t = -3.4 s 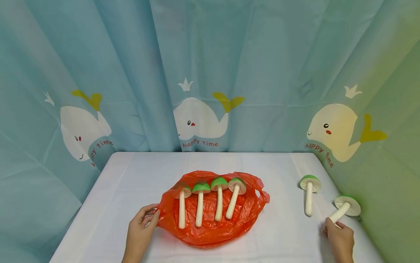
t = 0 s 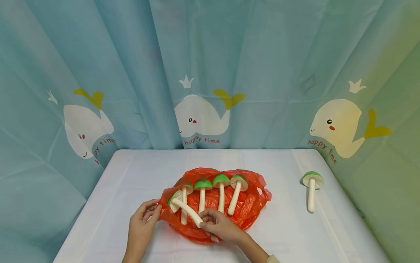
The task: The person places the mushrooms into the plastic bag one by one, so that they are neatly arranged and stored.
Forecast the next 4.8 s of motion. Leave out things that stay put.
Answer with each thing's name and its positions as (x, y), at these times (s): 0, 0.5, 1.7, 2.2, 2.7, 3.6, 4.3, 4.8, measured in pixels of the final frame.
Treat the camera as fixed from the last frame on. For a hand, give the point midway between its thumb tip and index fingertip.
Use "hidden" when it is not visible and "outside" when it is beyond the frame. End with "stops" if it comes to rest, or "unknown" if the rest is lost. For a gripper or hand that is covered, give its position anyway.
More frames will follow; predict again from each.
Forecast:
right hand: (198, 223) (197, 225) (199, 235) (222, 219) (273, 204) (317, 208) (313, 209) (313, 199)

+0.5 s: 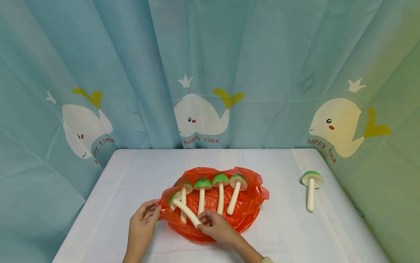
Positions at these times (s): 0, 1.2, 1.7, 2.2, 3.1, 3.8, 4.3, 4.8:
green-capped toy mushroom: (311, 188) (311, 188) (311, 188) (311, 188) (311, 188) (311, 188) (313, 187) (302, 178)
right hand: (197, 225) (199, 235) (221, 218) (272, 203) (316, 207) (312, 208) (312, 198) (304, 192)

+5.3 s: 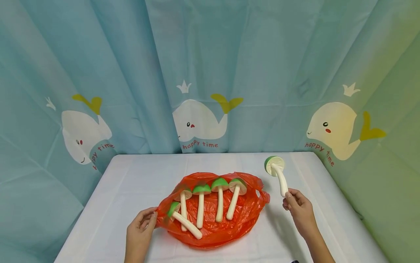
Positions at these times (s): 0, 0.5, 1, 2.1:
green-capped toy mushroom: (279, 173) (246, 179) (210, 201) (197, 212)
right hand: (285, 193) (257, 201) (226, 219) (213, 233)

